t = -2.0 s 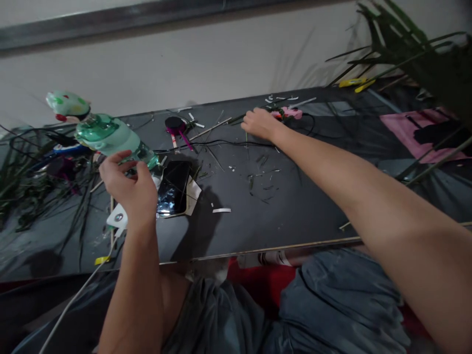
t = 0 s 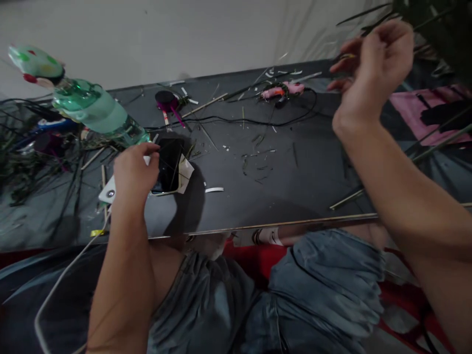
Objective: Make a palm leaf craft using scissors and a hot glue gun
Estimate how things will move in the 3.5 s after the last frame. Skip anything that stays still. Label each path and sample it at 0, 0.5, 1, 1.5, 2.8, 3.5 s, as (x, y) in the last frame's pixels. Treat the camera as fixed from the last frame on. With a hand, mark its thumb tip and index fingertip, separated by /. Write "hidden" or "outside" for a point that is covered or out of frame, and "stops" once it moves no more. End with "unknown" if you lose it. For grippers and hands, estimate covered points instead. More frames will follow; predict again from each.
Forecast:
large fan palm frond with long stalk: (450, 69) (450, 69) (450, 69) outside outside outside
left hand: (158, 157)/(163, 150) (141, 166)/(145, 155) (109, 165)/(111, 162) (118, 162)/(116, 156) unknown
right hand: (364, 43)/(350, 34) (363, 159)/(351, 143) (372, 187)/(350, 186) (374, 170)/(357, 164) (317, 131)/(320, 122) (246, 137)/(243, 137)

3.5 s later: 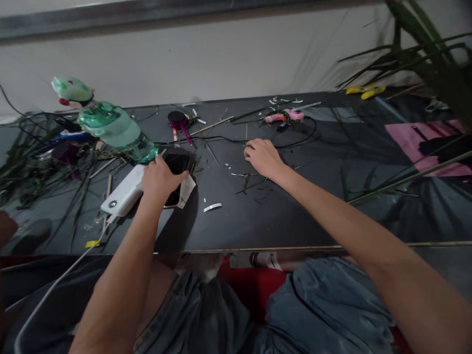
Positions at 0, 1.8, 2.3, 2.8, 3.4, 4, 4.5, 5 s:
small woven palm leaf piece: (284, 122) (284, 122) (284, 122) (284, 122) (280, 139) (260, 142) stops
split palm leaf with thin pale rib: hidden hidden hidden hidden hidden (252, 162) (247, 158) (241, 183)
left hand: (186, 172)/(161, 156) (172, 124)/(172, 131) (157, 87)/(155, 84) (199, 147)/(192, 128) (248, 177)/(251, 174) (241, 187)/(239, 184) (233, 180)/(232, 180) (232, 192)/(231, 193)
right hand: (248, 157)/(245, 157) (324, 137)/(318, 135) (365, 128)/(364, 122) (363, 117)/(365, 119) (303, 115)/(294, 127) (251, 171)/(249, 167) (272, 115)/(287, 143) (364, 59)/(375, 67)

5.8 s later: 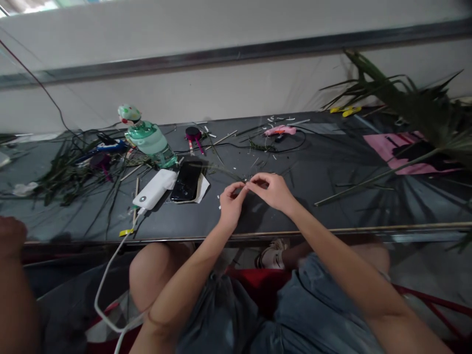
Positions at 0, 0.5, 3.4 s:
split palm leaf with thin pale rib: (243, 180) (261, 178) (265, 171)
left hand: (249, 187)/(247, 188) (254, 183)/(252, 176) (242, 194)/(244, 191)
right hand: (247, 184)/(248, 186) (265, 178)/(264, 181) unknown

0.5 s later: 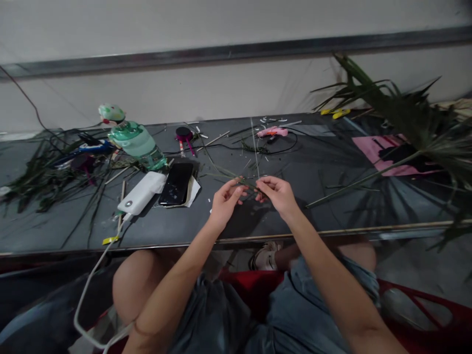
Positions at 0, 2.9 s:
left hand: (244, 187)/(243, 180) (232, 198)/(235, 195)

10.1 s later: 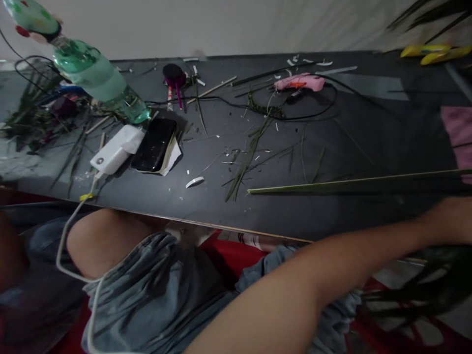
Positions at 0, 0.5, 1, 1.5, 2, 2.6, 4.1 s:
long green palm leaflet: hidden hidden outside (236, 106) (232, 128) (241, 160) (235, 160)

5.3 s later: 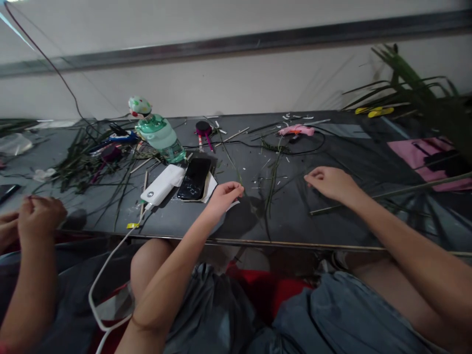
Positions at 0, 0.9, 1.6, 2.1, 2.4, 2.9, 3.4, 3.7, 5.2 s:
long green palm leaflet: (242, 182) (265, 204) (267, 216) (269, 230) (269, 230) (267, 234) (260, 239) (255, 233) (273, 222)
left hand: (247, 186)/(242, 192) (264, 189)/(265, 186) (269, 192)/(266, 193) (278, 204)/(277, 207) (237, 179)/(234, 175) (264, 199)/(267, 194) (277, 210)/(279, 210) (268, 201)/(271, 205) (153, 155)/(151, 148)
right hand: (304, 176)/(307, 178) (259, 195)/(264, 204) (276, 200)/(273, 202) (276, 197)/(276, 200) (276, 192)/(280, 199) (282, 199)/(285, 205) (342, 195)/(330, 189) (362, 202)/(344, 191) (291, 172)/(287, 180)

